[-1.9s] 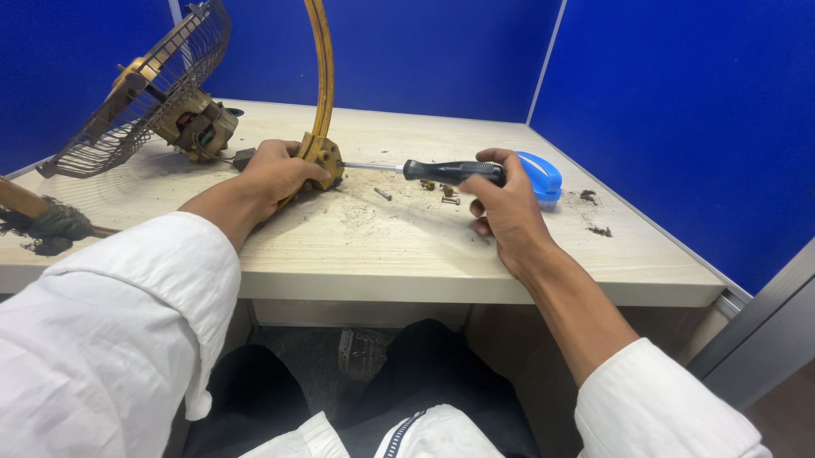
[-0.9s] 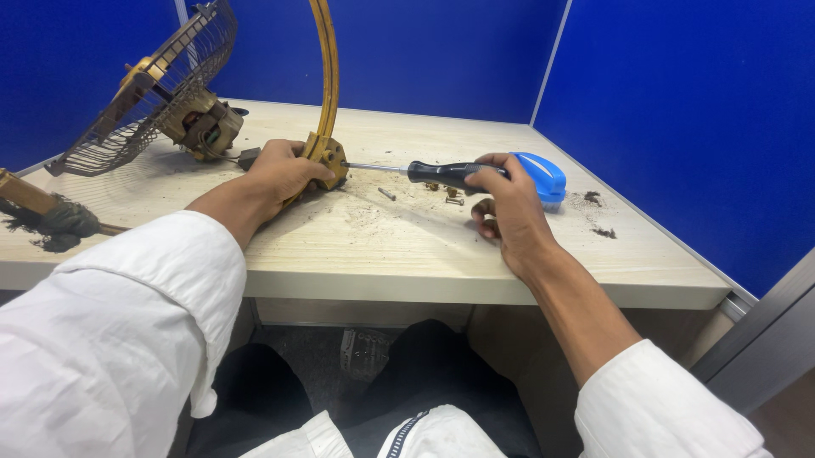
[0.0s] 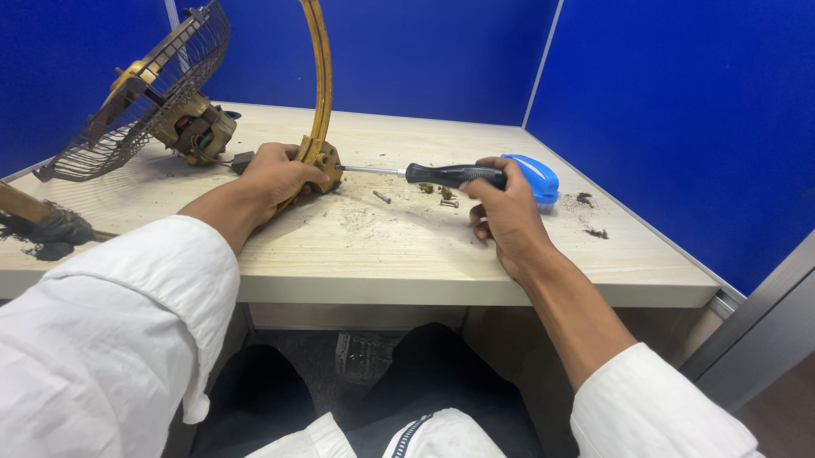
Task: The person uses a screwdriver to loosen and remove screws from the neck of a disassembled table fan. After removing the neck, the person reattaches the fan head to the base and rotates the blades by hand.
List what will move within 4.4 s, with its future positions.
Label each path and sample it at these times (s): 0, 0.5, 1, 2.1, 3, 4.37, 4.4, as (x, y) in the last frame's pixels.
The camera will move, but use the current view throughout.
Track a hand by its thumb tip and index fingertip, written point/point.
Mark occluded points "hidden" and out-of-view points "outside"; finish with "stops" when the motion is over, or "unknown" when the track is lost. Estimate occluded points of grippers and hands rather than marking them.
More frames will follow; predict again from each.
right hand: (469, 188)/(479, 176) (466, 158)/(452, 190) (481, 164)/(466, 172) (472, 183)/(475, 169) (474, 173)/(470, 172) (474, 184)/(477, 171) (474, 184)/(476, 172)

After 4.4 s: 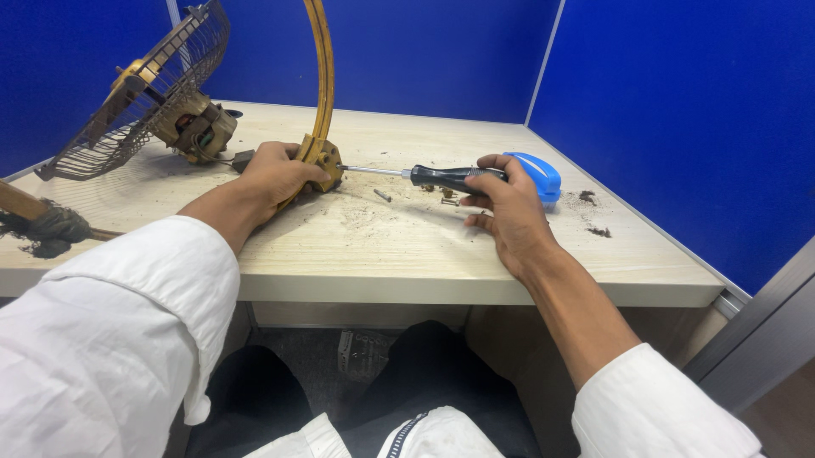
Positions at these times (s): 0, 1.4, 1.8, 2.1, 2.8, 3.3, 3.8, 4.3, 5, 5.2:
black-handled screwdriver: (432, 176) (318, 275) (266, 337) (275, 205) (417, 182) (430, 171) (403, 217) (419, 211) (429, 192) (418, 190)
left hand: (326, 179)/(317, 165) (328, 178)/(320, 165) (330, 178)/(323, 166) (330, 205)/(340, 169) (332, 177)/(323, 167) (332, 176)/(322, 163) stops
right hand: (474, 182)/(478, 169) (380, 230)/(390, 165) (293, 297)/(289, 280) (309, 219)/(309, 227) (352, 180)/(363, 180) (437, 144)/(441, 115) (394, 189)/(396, 178) (428, 222)/(438, 208) (440, 199)/(453, 197) (428, 196)/(442, 197)

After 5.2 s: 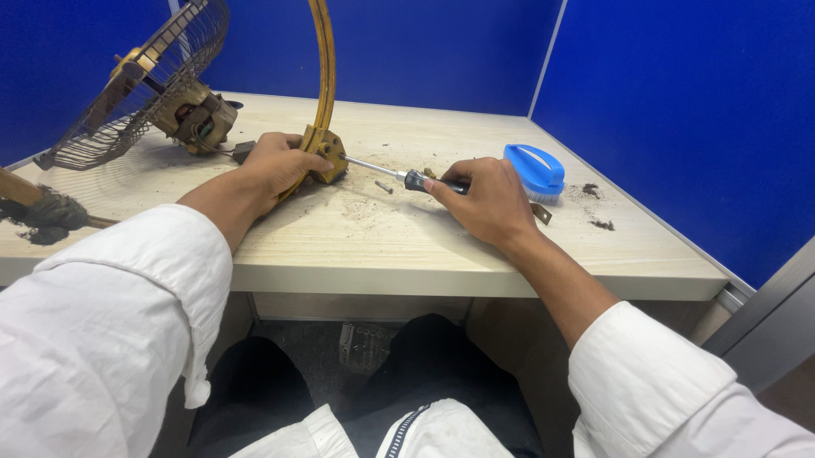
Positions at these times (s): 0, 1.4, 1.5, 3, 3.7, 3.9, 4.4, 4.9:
black-handled screwdriver: (419, 182) (379, 150) (376, 145) (422, 187) (411, 196) (409, 197) (408, 194) (399, 185)
curved yellow fan neck: (321, 149) (325, 146) (327, 148) (326, 147) (327, 146) (326, 146) (327, 139) (319, 131)
small metal screw: hidden (352, 162) (354, 163) (401, 187) stops
left hand: (328, 169)/(318, 154) (334, 171)/(323, 157) (336, 171)/(326, 157) (323, 177)/(302, 156) (322, 178)/(306, 155) (321, 170)/(306, 154) (322, 167)/(309, 146) (316, 147)/(293, 139)
right hand: (429, 188)/(443, 189) (368, 162)/(374, 172) (363, 159)/(369, 166) (440, 208)/(447, 208) (424, 210)/(431, 200) (424, 215)/(433, 204) (423, 210)/(431, 200) (423, 177)/(412, 199)

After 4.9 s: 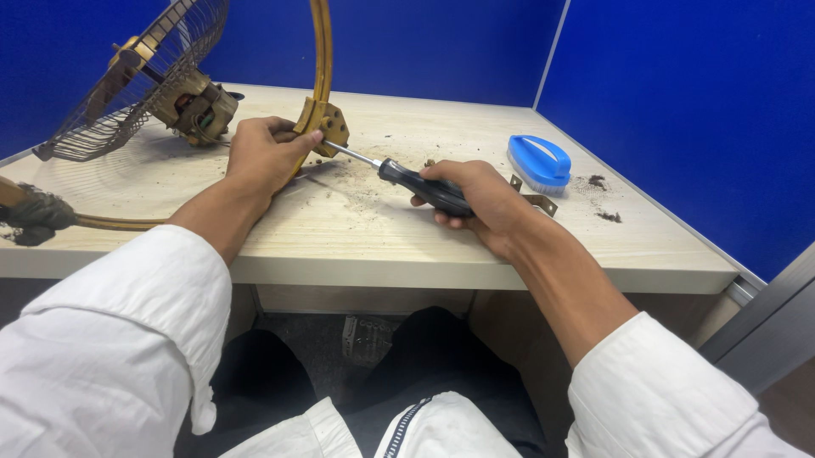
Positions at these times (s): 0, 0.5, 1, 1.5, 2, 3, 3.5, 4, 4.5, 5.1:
black-handled screwdriver: (402, 177) (402, 174) (400, 169) (402, 168) (404, 165) (400, 162) (390, 163) (398, 165) (398, 166) (403, 169)
left hand: (318, 139)/(295, 130) (317, 143)/(308, 147) (314, 139)/(305, 145) (315, 138)/(302, 144) (317, 143)/(304, 148) (314, 142)/(301, 147) (306, 140)/(294, 143) (309, 141)/(295, 141) (310, 142)/(300, 145) (312, 144)/(300, 146)
right hand: (426, 169)/(415, 191) (425, 157)/(419, 177) (420, 162)/(429, 183) (435, 135)/(447, 189) (443, 133)/(448, 184) (423, 159)/(428, 160) (404, 184)/(410, 158) (428, 176)/(432, 156) (427, 159)/(427, 175) (458, 134)/(440, 198)

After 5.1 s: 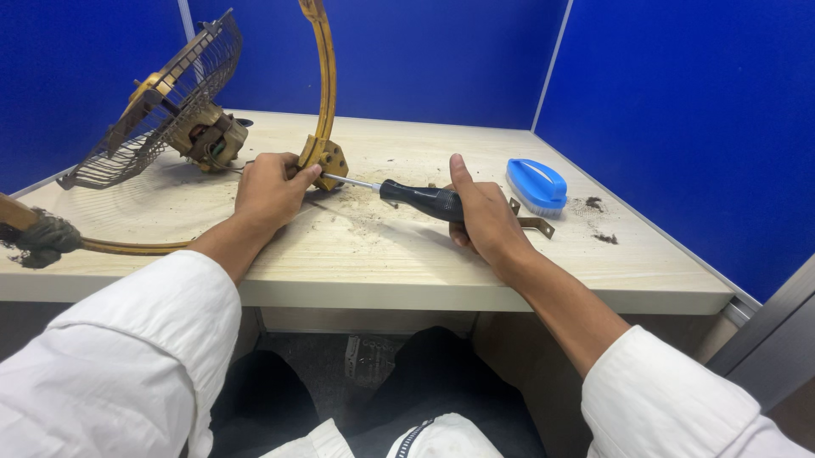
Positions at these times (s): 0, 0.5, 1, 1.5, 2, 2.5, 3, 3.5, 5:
black-handled screwdriver: (405, 195) (397, 197) (403, 199) (392, 203) (393, 189) (382, 197) (386, 200) (384, 194) (383, 185)
curved yellow fan neck: (321, 156) (321, 159) (322, 162) (319, 160) (307, 153) (306, 156) (304, 159) (299, 155) (297, 154)
left hand: (318, 170)/(306, 172) (317, 173)/(303, 172) (317, 173)/(306, 173) (314, 174)/(303, 172) (304, 168)/(295, 169) (307, 170)/(296, 165) (304, 174)/(290, 175) (301, 168)/(284, 167) (298, 171)/(283, 169)
right hand: (457, 162)/(440, 221) (415, 208)/(424, 203) (449, 162)/(424, 190) (401, 211)/(406, 204) (442, 158)/(418, 204) (394, 210)/(398, 196) (401, 186)/(398, 196) (429, 165)/(409, 189) (434, 161)/(432, 183)

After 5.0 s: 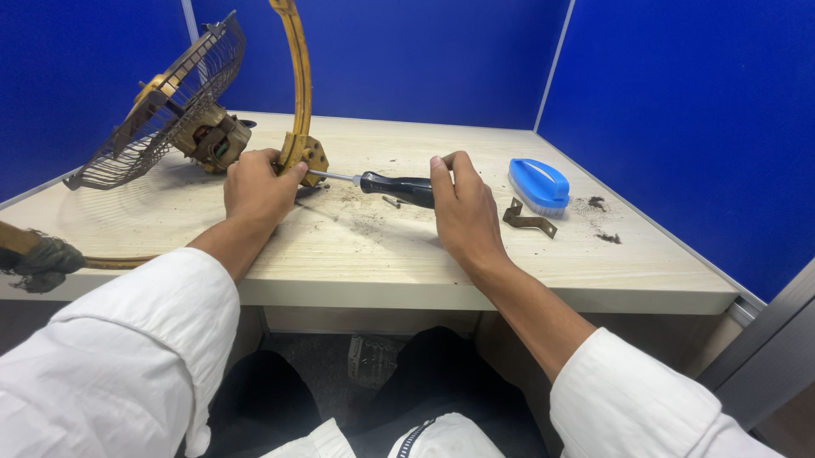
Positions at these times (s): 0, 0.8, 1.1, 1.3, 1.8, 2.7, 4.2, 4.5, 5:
black-handled screwdriver: (386, 184) (385, 194) (386, 199) (381, 205) (385, 200) (379, 199) (380, 188) (383, 188) (385, 194)
curved yellow fan neck: (301, 154) (298, 149) (308, 153) (305, 152) (308, 152) (311, 155) (308, 145) (307, 142) (306, 134)
left hand: (301, 171)/(287, 169) (301, 170)/(288, 161) (310, 171)/(297, 161) (307, 170)/(296, 162) (307, 170)/(296, 163) (313, 169)/(302, 160) (311, 161)/(304, 158) (309, 158)/(298, 151) (308, 162)/(282, 142)
right hand: (436, 161)/(434, 183) (402, 194)/(416, 226) (398, 201)/(398, 229) (393, 223)/(408, 223) (391, 186)/(379, 222) (385, 213)/(407, 212) (397, 202)/(394, 195) (390, 173)/(392, 206) (383, 211)/(403, 219)

